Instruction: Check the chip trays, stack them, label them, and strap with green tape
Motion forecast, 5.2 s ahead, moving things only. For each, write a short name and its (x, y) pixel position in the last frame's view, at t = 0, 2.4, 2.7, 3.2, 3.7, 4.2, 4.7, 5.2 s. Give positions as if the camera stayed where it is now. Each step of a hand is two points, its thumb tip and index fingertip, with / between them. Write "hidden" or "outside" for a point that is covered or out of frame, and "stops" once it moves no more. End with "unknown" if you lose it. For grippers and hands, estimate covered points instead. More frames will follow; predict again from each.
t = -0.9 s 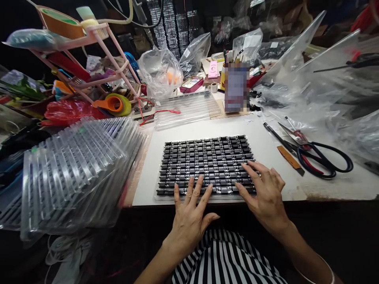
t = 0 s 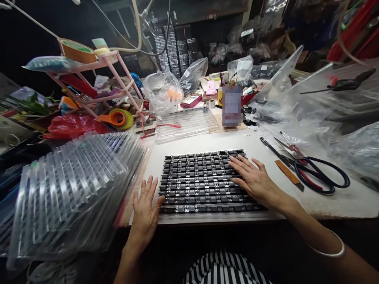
clear tray of black chips: (208, 183) (208, 183) (208, 181) (207, 179) (205, 175) (204, 174) stops
left hand: (162, 196)/(158, 177) (177, 222)/(158, 187) (176, 218)/(154, 186) (171, 211)/(152, 183) (169, 205)/(152, 181) (167, 201)/(153, 176) stops

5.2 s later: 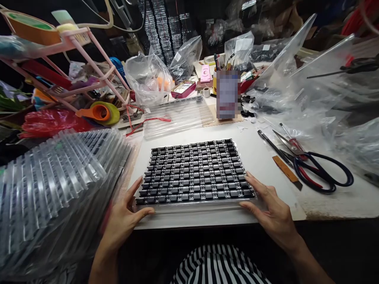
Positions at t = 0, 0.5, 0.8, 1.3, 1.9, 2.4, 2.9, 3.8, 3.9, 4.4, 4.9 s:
left hand: (154, 203)/(140, 177) (155, 202)/(141, 176) (156, 202)/(142, 175) (158, 202)/(142, 174) (159, 202)/(144, 175) (162, 202)/(150, 180) (163, 203)/(143, 180) (163, 202)/(141, 180) (163, 202)/(141, 181) (162, 207)/(144, 182) (80, 187)/(89, 171)
right hand: (245, 200)/(247, 178) (244, 199)/(246, 176) (244, 199)/(247, 176) (241, 197)/(242, 177) (240, 199)/(245, 175) (240, 200)/(242, 177) (239, 202)/(240, 180) (239, 202)/(238, 180) (239, 201)/(238, 180) (238, 205)/(238, 180) (238, 208)/(237, 184)

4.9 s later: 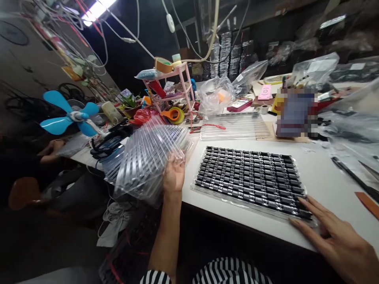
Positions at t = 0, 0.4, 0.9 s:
clear ribbed plastic tray lid: (151, 156) (245, 177) (245, 173)
left hand: (173, 154)/(176, 147) (185, 167)/(187, 160) (199, 162)/(199, 156)
right hand: (298, 220)/(298, 196) (346, 189)/(324, 169) (303, 179)/(298, 170)

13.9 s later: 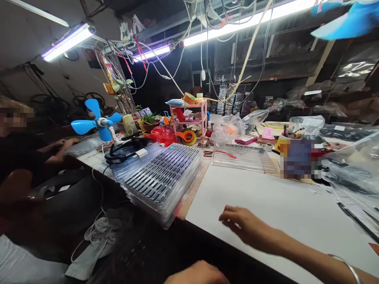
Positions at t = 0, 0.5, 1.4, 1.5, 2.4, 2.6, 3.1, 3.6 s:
lidded chip tray with green sticker: (164, 170) (164, 170) (213, 217) (244, 238) (269, 221) (271, 223) (269, 221) (270, 230)
left hand: outside (144, 194)/(142, 185) unknown
right hand: (223, 219)/(220, 227) (201, 150)/(199, 149) (269, 221)/(258, 212) (308, 243)/(292, 234) (349, 250)/(337, 235) (352, 251)/(340, 237) (349, 251)/(340, 237) (347, 277)/(330, 245)

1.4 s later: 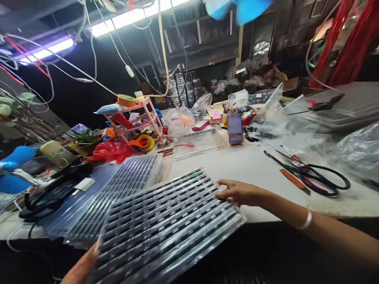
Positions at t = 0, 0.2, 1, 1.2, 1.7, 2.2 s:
lidded chip tray with green sticker: (166, 225) (201, 224) (225, 192) (227, 193) (223, 193) (222, 202)
right hand: (217, 197)/(213, 192) (246, 198)/(239, 195) (269, 187)/(265, 179) (270, 187)/(266, 180) (270, 187)/(266, 179) (271, 206)/(260, 190)

